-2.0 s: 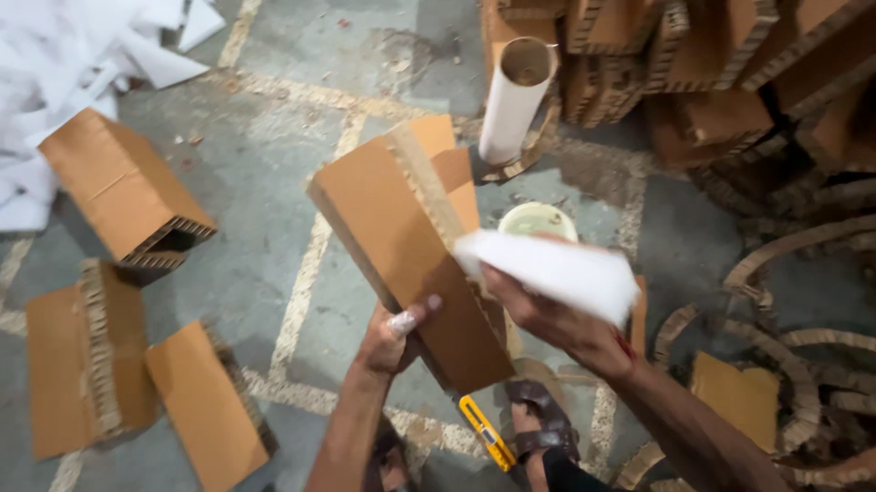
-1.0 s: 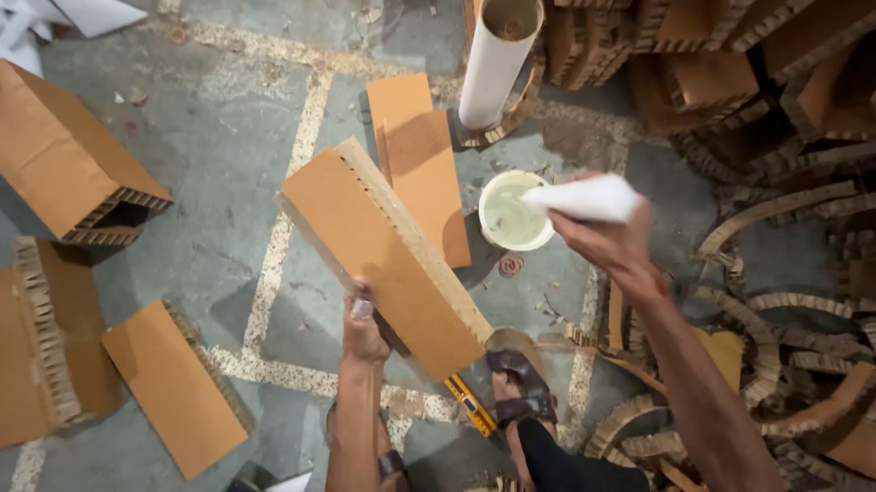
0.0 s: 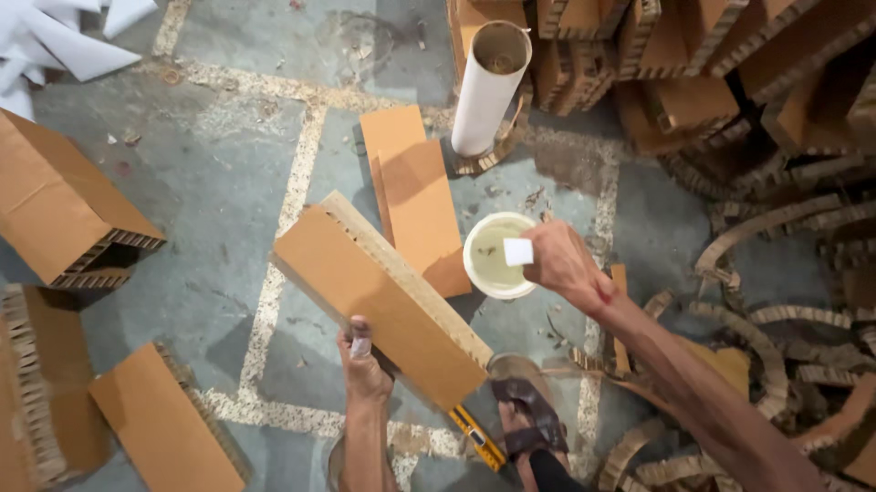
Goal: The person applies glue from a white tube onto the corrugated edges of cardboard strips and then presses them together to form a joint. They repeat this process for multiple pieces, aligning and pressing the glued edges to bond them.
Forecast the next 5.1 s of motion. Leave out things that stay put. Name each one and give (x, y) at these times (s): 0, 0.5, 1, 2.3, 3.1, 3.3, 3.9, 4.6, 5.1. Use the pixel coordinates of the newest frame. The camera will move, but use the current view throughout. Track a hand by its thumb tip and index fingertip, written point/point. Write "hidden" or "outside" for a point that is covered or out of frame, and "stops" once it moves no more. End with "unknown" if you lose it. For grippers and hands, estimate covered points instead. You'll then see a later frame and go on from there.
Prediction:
brown honeycomb cardboard strip with paper flaps: (381, 301) (401, 290) (412, 301) (442, 335) (398, 312) (407, 321) (417, 353) (374, 357) (375, 352)
white foam wedge glue applicator: (519, 251) (595, 213) (574, 233) (534, 261) (573, 239) (510, 220) (496, 315) (532, 313) (543, 314)
left hand: (359, 323)/(371, 308) (386, 307)/(389, 292) (397, 310)/(395, 295) (446, 336)/(441, 318) (402, 327)/(401, 314) (405, 334)/(399, 301) (373, 330)/(368, 289) (340, 346)/(333, 306) (355, 351)/(346, 311)
right hand: (527, 259)/(522, 249) (578, 229)/(576, 226) (565, 246)/(564, 246) (499, 261)/(485, 238) (515, 269)/(512, 238) (481, 262)/(451, 239) (437, 313)/(422, 296) (447, 319)/(445, 291) (464, 342)/(463, 316)

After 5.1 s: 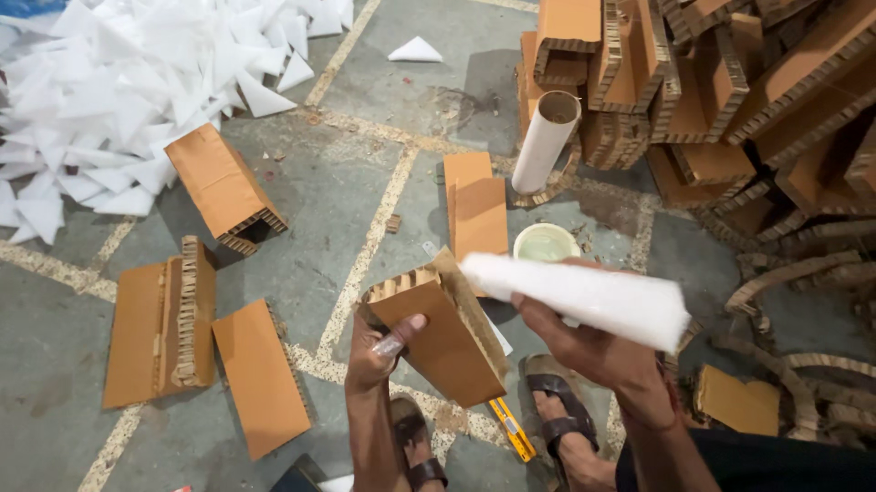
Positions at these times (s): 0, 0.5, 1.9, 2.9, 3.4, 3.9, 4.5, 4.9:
brown honeycomb cardboard strip with paper flaps: (437, 328) (443, 344) (402, 331) (391, 324) (382, 320) (368, 320) (380, 314) (373, 312)
white foam wedge glue applicator: (580, 295) (567, 303) (520, 340) (514, 348) (499, 327) (523, 338) (502, 322) (537, 353)
left hand: (421, 323)/(419, 292) (426, 333)/(425, 302) (383, 353)/(395, 338) (420, 375)/(419, 356) (410, 375)/(408, 352) (399, 377)/(394, 356) (414, 372)/(414, 352) (404, 369)/(402, 354)
right hand: (515, 310)/(517, 289) (516, 316)/(515, 293) (488, 357)/(485, 340) (497, 365)/(496, 351) (477, 346)/(473, 332) (495, 365)/(496, 345) (480, 336)/(473, 324) (512, 383)/(509, 363)

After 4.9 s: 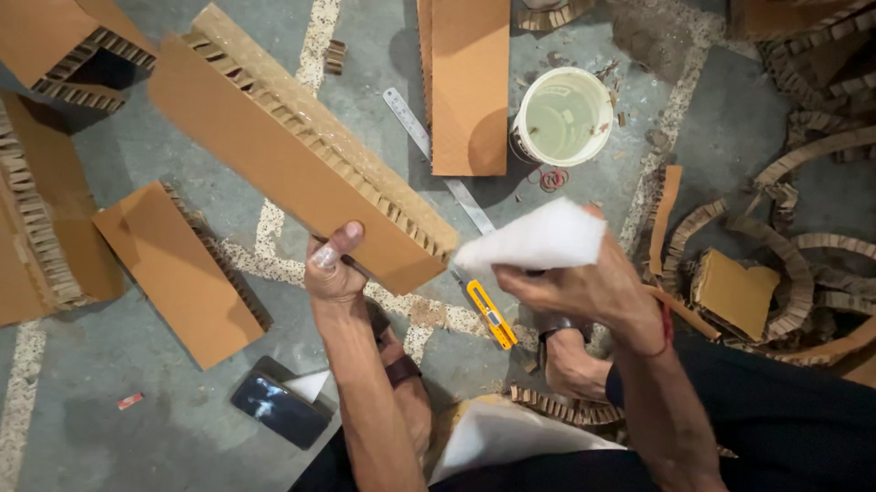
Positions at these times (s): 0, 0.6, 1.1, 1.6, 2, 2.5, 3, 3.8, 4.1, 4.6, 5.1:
brown honeycomb cardboard strip with paper flaps: (301, 154) (306, 167) (307, 172) (307, 169) (316, 158) (393, 169) (413, 185) (388, 167) (362, 186) (368, 202) (374, 191)
white foam wedge glue applicator: (537, 239) (516, 191) (537, 205) (535, 220) (551, 244) (534, 107) (563, 11) (547, 245) (489, 300) (443, 263) (405, 232)
left hand: (354, 233)/(350, 212) (348, 239)/(341, 209) (343, 241)/(340, 207) (349, 239)/(343, 206) (366, 234)/(359, 205) (427, 257)/(425, 234) (438, 263)/(430, 231) (417, 249)/(412, 221) (390, 234)/(391, 210) (386, 243)/(379, 225) (363, 236)/(337, 204)
right hand: (499, 275)/(496, 249) (476, 232)/(478, 204) (494, 250)/(501, 220) (496, 260)/(508, 226) (504, 270)/(506, 240) (468, 125)/(473, 102) (483, 31)/(485, 15) (518, 281)/(522, 255) (508, 333)/(502, 303) (493, 352)/(479, 331) (487, 260)/(483, 245)

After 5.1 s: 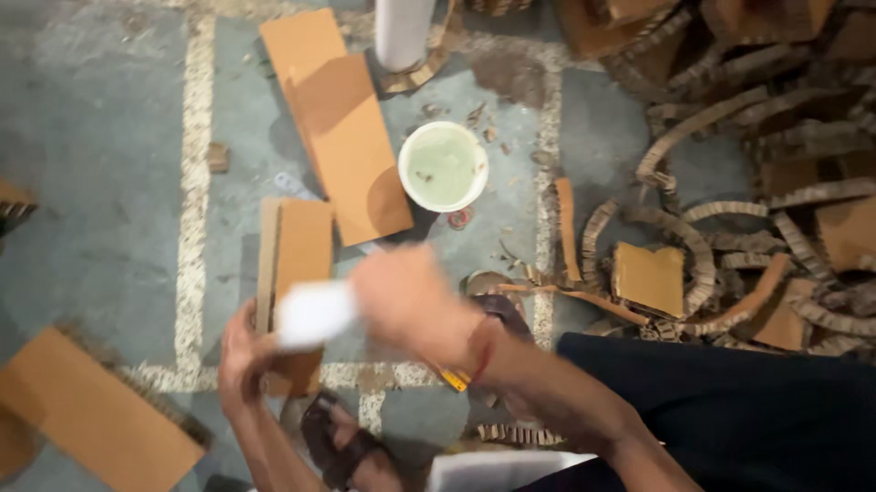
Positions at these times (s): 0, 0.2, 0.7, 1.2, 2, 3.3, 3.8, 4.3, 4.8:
brown honeycomb cardboard strip with paper flaps: (294, 280) (283, 286) (262, 292) (279, 271) (279, 271) (271, 280) (285, 286) (285, 294) (286, 301)
white foam wedge glue applicator: (315, 314) (451, 154) (440, 157) (430, 168) (440, 169) (493, 205) (361, 266) (363, 281) (318, 270)
left hand: (293, 327)/(260, 303) (269, 327)/(240, 294) (239, 285)/(242, 265) (303, 291)/(257, 313) (253, 290)/(186, 316) (204, 291)/(172, 261) (244, 294)/(218, 272) (258, 299)/(235, 280) (260, 309)/(242, 287)
right hand: (401, 314)/(393, 302) (428, 183)/(423, 165) (433, 169)/(428, 155) (432, 183)/(441, 173) (429, 196)/(433, 176) (490, 215)/(491, 217) (343, 280)/(347, 258) (333, 281)/(329, 264) (287, 265)/(276, 246)

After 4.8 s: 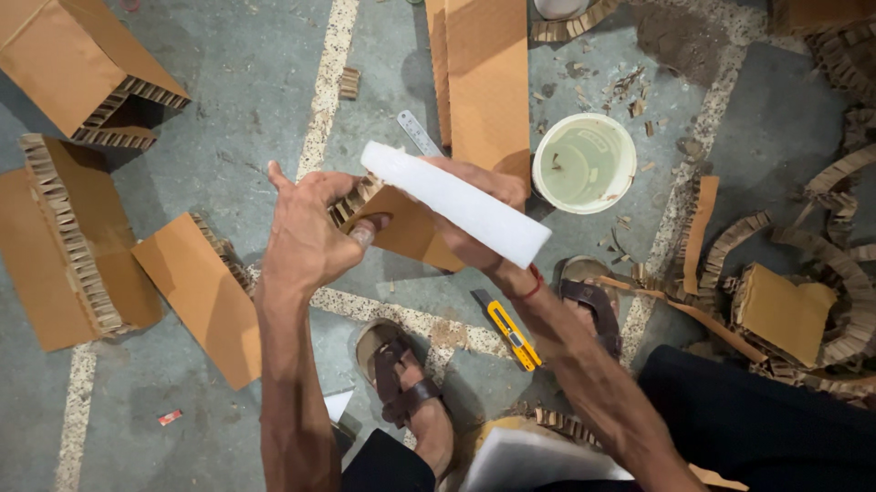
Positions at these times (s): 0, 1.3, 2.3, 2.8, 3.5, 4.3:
white foam wedge glue applicator: (458, 204) (491, 209) (493, 224) (498, 233) (541, 188) (512, 247)
left hand: (382, 225)/(369, 198) (390, 240)/(385, 180) (392, 247)/(391, 188) (395, 243)/(391, 187) (389, 243)/(384, 187) (388, 241)/(385, 187)
right hand: (427, 190)/(425, 167) (460, 214)/(459, 197) (462, 219)/(463, 192) (466, 226)/(462, 201) (500, 207)/(507, 195) (489, 246)/(484, 228)

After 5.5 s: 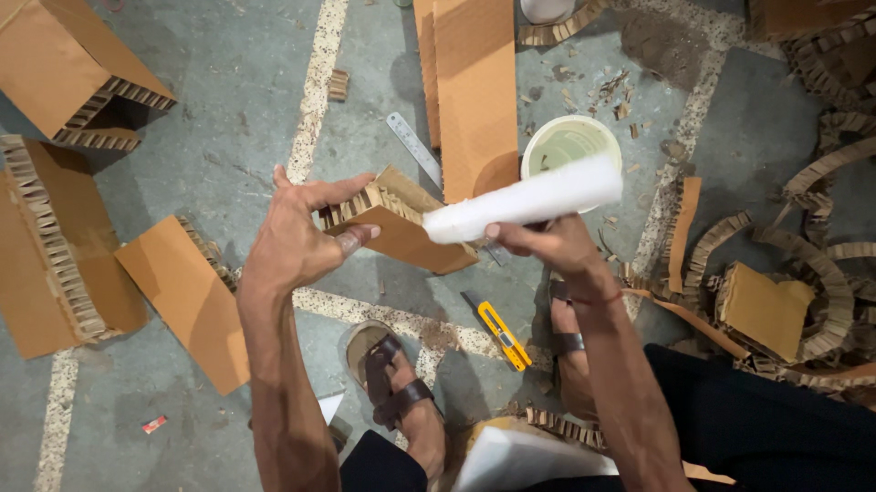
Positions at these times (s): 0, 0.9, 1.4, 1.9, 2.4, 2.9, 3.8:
white foam wedge glue applicator: (527, 200) (495, 229) (482, 228) (476, 222) (471, 225) (473, 226) (433, 200)
left hand: (377, 237)/(374, 182) (355, 199)/(346, 185) (247, 256)/(241, 248) (408, 273)/(403, 287) (443, 294)/(443, 301) (453, 286)/(452, 297) (456, 301)/(416, 269)
right hand: (493, 227)/(491, 207) (476, 243)/(468, 227) (462, 239)/(465, 227) (459, 244)/(466, 228) (457, 246)/(465, 229) (459, 248)/(467, 229) (421, 218)/(428, 205)

